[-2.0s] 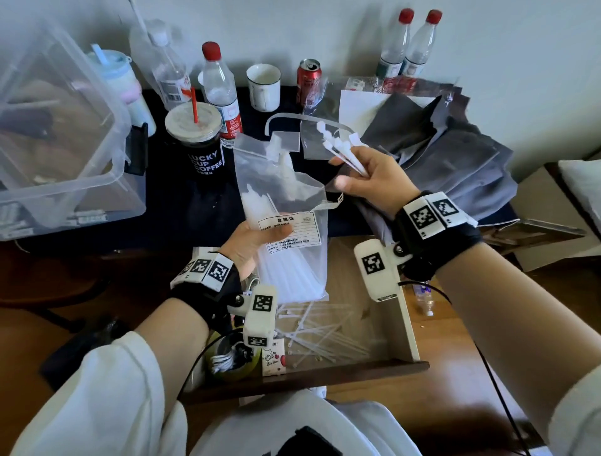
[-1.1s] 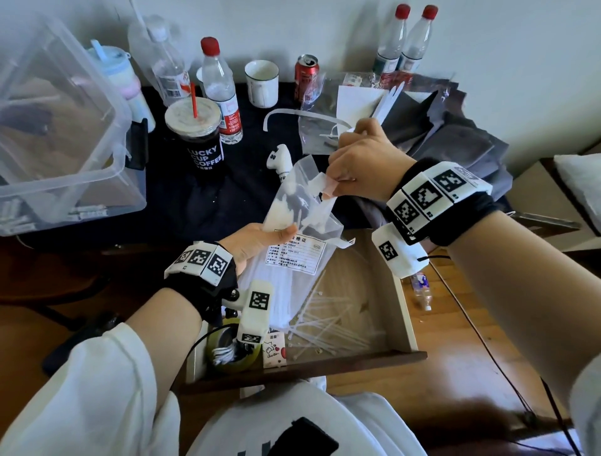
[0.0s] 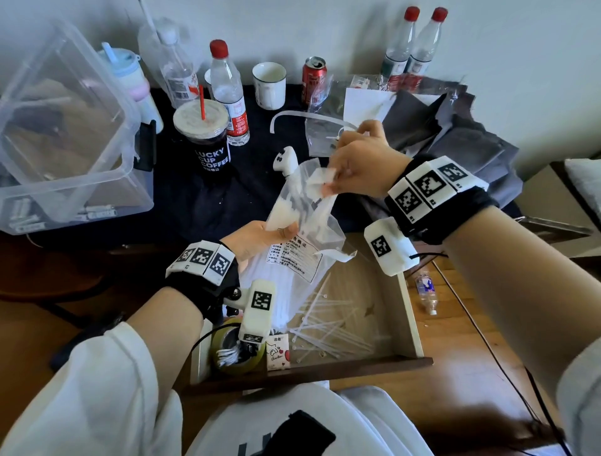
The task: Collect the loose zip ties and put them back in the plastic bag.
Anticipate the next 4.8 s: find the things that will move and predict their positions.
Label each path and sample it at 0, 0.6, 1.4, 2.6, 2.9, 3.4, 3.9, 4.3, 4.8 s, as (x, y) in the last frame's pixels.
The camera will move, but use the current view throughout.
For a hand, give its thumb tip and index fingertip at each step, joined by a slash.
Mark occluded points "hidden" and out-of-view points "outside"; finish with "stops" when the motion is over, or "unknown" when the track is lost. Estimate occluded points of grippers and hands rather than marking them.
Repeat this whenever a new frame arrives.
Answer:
clear plastic zip tie bag: (291, 244) (292, 239) (290, 207) (288, 237) (287, 244) (223, 269) (225, 292) stops
bunch of white zip ties: (340, 179) (345, 171) (310, 149) hidden hidden hidden hidden hidden hidden
bunch of white zip ties: (324, 329) (324, 329) (324, 329) (324, 329) (324, 329) (324, 329) (324, 329) (281, 273) (279, 266)
left hand: (304, 229)/(302, 242) (300, 225)/(304, 236) (292, 201)/(299, 204) (289, 221)/(293, 231) (287, 228)/(289, 240) (215, 256)/(226, 268) (213, 283)/(228, 290) (218, 279)/(229, 287) (212, 276)/(226, 284)
right hand: (317, 187)/(345, 187) (317, 186)/(339, 179) (298, 166)/(302, 162) (305, 199)/(298, 182) (292, 218)/(306, 227) (328, 267)/(321, 266) (305, 316)/(301, 304) (299, 312)/(307, 295) (307, 304)/(307, 292)

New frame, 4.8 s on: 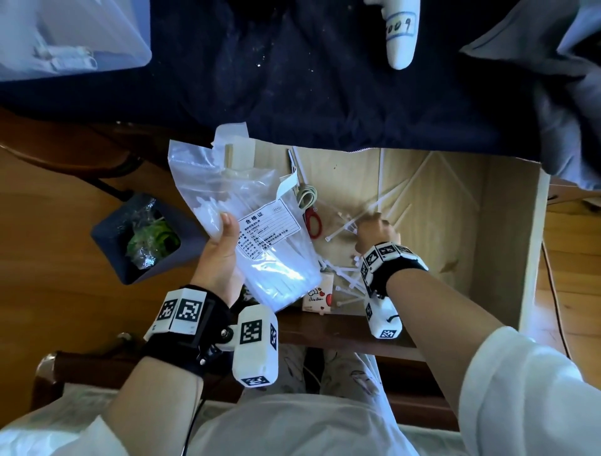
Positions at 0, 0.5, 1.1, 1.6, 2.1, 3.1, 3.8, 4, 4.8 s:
clear plastic zip tie bag: (254, 222) (252, 210) (259, 191) (252, 205) (249, 211) (253, 215) (236, 216) (233, 215) (235, 220)
bunch of white zip ties: (362, 226) (422, 251) (493, 269) (405, 227) (420, 223) (406, 246) (392, 245) (391, 222) (436, 241)
left hand: (235, 204)/(259, 207) (226, 187)/(253, 196) (235, 165)/(264, 181) (227, 188)/(255, 194) (227, 195)/(254, 203) (232, 193)/(256, 201) (204, 199)/(225, 208) (201, 205)/(218, 210) (206, 203)/(239, 208)
right hand: (364, 241)/(367, 225) (376, 221)/(374, 229) (406, 257)/(407, 257) (373, 240)/(354, 234) (399, 235)/(395, 236) (391, 261)/(396, 255) (364, 253)/(363, 249) (367, 234)/(374, 231) (412, 244)/(421, 247)

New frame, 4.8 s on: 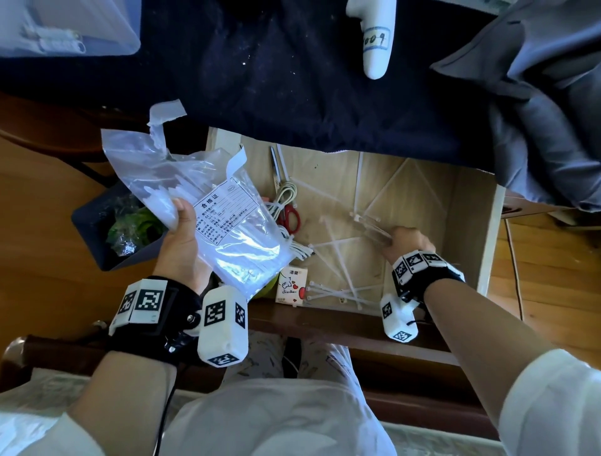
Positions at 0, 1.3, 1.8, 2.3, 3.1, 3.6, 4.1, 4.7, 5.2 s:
clear plastic zip tie bag: (211, 209) (232, 202) (233, 198) (267, 174) (349, 93) (344, 78) (243, 150) (288, 171) (299, 181)
bunch of white zip ties: (387, 235) (373, 237) (377, 232) (421, 193) outside outside (523, 3) (481, 25) (451, 41)
left hand: (182, 190)/(218, 198) (203, 183)/(244, 189) (211, 172)/(242, 182) (247, 129)/(280, 167) (324, 60)/(369, 125) (313, 46)/(401, 95) (214, 112)/(258, 137) (268, 144)/(290, 156) (291, 144)/(310, 152)
right hand: (383, 244)/(392, 247) (370, 241)/(378, 234) (383, 230)/(381, 227) (419, 195)/(409, 204) outside (464, 9)/(431, 47) (487, 14)/(469, 31) (445, 48)/(434, 61) (430, 65)/(434, 93)

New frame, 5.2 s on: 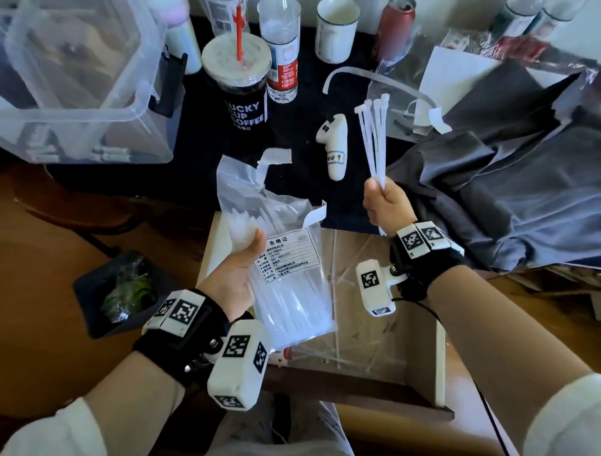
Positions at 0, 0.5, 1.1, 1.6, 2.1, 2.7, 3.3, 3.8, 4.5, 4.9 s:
clear plastic zip tie bag: (280, 252) (287, 220) (281, 228) (286, 248) (284, 253) (289, 251) (312, 246) (314, 246) (315, 248) (309, 245)
bunch of white zip ties: (377, 165) (437, 151) (417, 167) (400, 183) (398, 189) (405, 189) (381, 149) (420, 151) (426, 147) (383, 172)
left hand: (273, 229)/(290, 232) (274, 207)/(302, 213) (274, 222)/(305, 224) (296, 231)/(311, 239) (294, 229)/(311, 250) (281, 242)/(314, 246) (319, 207)/(335, 228) (314, 200)/(330, 243) (306, 226)/(329, 250) (300, 226)/(321, 248)
right hand: (368, 177)/(372, 194) (470, 129)/(448, 165) (425, 143)/(426, 148) (398, 171)/(399, 158) (396, 170)/(397, 176) (419, 167)/(417, 175) (335, 192)/(334, 189) (402, 200)/(407, 216) (381, 210)/(374, 205) (381, 210)/(386, 219)

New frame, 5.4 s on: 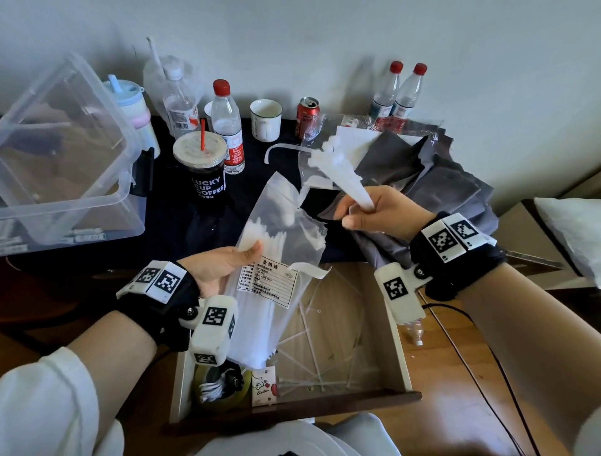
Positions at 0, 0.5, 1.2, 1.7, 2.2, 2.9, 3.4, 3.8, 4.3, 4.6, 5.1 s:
clear plastic zip tie bag: (270, 271) (279, 280) (283, 272) (272, 265) (275, 274) (288, 270) (293, 254) (293, 245) (272, 271) (253, 290) (230, 305)
bunch of white zip ties: (355, 188) (321, 224) (347, 190) (391, 182) (377, 214) (347, 246) (346, 213) (324, 237) hidden hidden hidden
small bunch of white zip ties: (315, 384) (315, 384) (315, 384) (315, 384) (315, 384) (315, 384) (315, 384) (315, 384) (315, 384) (315, 384) (299, 395)
left hand: (266, 253)/(277, 280) (275, 262)/(288, 283) (275, 254)/(289, 274) (260, 253)/(276, 272) (263, 266)/(275, 284) (288, 254)/(294, 276) (286, 239)/(298, 252) (288, 237)/(297, 249) (267, 264)/(271, 278) (250, 289)/(253, 302) (228, 299)/(228, 311)
right hand: (340, 224)/(338, 219) (319, 257)/(319, 255) (331, 222)/(337, 233) (403, 174)/(391, 215) (385, 200)/(399, 227) (335, 232)/(353, 227) (350, 173)/(352, 132) (340, 196)/(328, 176) (339, 230)/(325, 227) (312, 327)/(310, 331) (300, 389)/(303, 387)

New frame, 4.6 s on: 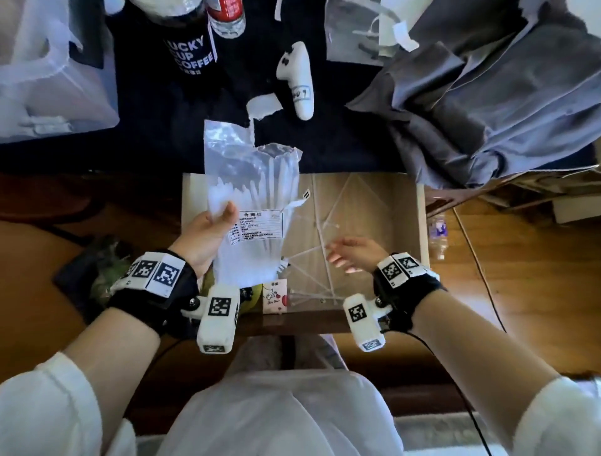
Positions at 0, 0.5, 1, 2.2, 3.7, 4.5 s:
clear plastic zip tie bag: (252, 207) (228, 222) (219, 223) (278, 178) (308, 127) (310, 128)
small bunch of white zip ties: (317, 298) (310, 307) (318, 314) (440, 34) outside outside
left hand: (245, 208)/(255, 220) (220, 218)/(230, 226) (206, 215)/(230, 217) (257, 161)/(288, 177) (293, 115)/(302, 144) (300, 121)/(325, 126)
right hand: (328, 248)/(325, 252) (311, 302)/(315, 299) (327, 320)/(328, 314) (366, 68)/(350, 85) outside (344, 14)/outside

